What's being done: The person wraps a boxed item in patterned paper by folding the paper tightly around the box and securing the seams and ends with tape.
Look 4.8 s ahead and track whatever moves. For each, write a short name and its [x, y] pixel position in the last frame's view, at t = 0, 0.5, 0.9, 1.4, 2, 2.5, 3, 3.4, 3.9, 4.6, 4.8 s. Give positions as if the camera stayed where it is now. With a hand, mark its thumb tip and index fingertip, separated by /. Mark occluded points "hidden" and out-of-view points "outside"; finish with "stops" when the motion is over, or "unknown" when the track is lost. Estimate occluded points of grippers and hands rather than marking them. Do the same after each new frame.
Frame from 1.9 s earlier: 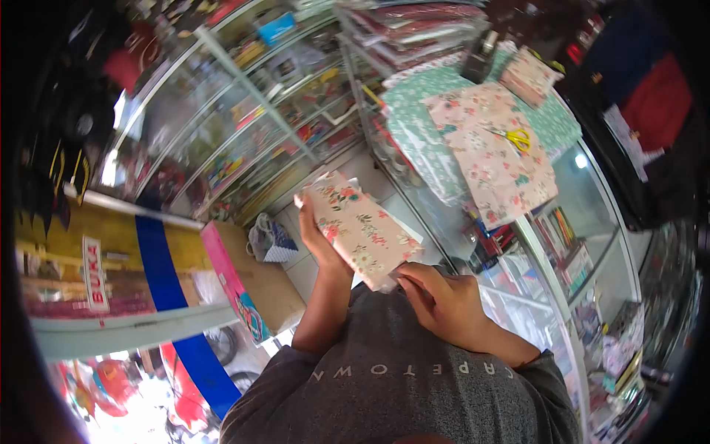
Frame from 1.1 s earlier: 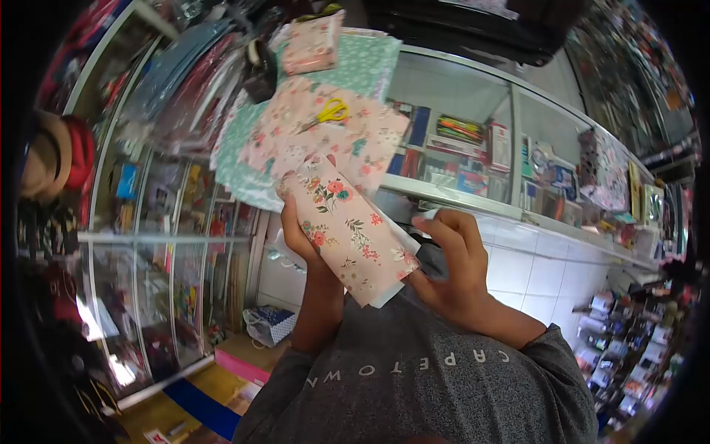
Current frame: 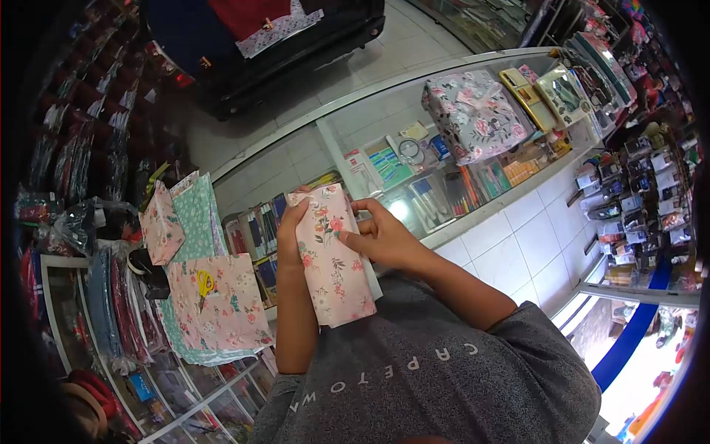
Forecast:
box in pink floral wrapping paper: [333, 255] [308, 274] [283, 257] [282, 239] [299, 238] [310, 244] [312, 261] stops
left hand: [304, 201]/[310, 187] [275, 227]/[278, 208] [219, 262]/[246, 210] [265, 297]/[242, 229] [316, 282]/[276, 249] [329, 285]/[290, 259] [318, 323]/[292, 275] [274, 224]/[258, 211] [287, 233]/[275, 221] [284, 233]/[271, 225] [279, 233]/[270, 227]
right hand: [340, 232]/[349, 208] [295, 217]/[292, 207] [287, 195]/[289, 198] [294, 179]/[295, 183] [302, 180]/[297, 171] [297, 207]/[291, 192] [293, 228]/[284, 212] [296, 232]/[286, 215] [295, 223]/[286, 203] [317, 256]/[333, 247] [316, 260]/[318, 225]

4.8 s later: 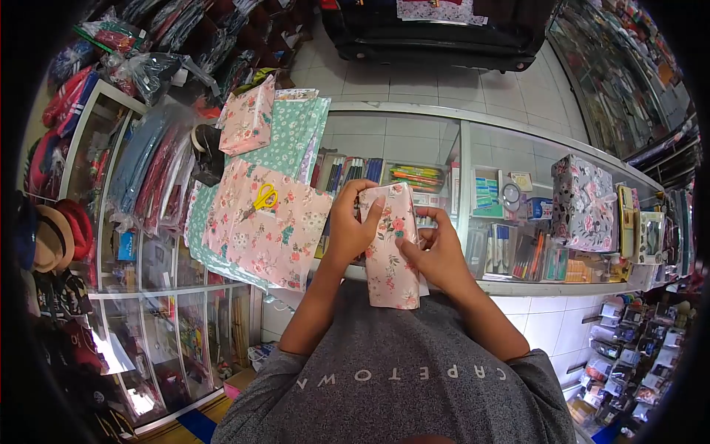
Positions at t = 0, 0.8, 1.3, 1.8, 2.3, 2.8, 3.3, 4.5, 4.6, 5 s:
box in pink floral wrapping paper: [390, 245] [384, 243] [387, 243] [390, 241] [395, 238] [395, 238] [389, 234] [393, 228] stops
left hand: [380, 199]/[373, 188] [367, 187]/[357, 186] [368, 189]/[357, 186] [366, 180]/[361, 180] [374, 177]/[369, 177] [369, 177]/[365, 178] [370, 175]/[363, 175] [402, 222]/[403, 209] [402, 223]/[403, 212] [399, 226]/[400, 214]
right hand: [398, 244]/[417, 214] [404, 241]/[405, 242] [408, 239]/[408, 245] [408, 240]/[400, 241] [413, 234]/[407, 241] [425, 227]/[409, 234] [409, 233]/[409, 226] [431, 208]/[427, 211] [434, 201]/[424, 203] [426, 227]/[424, 227]

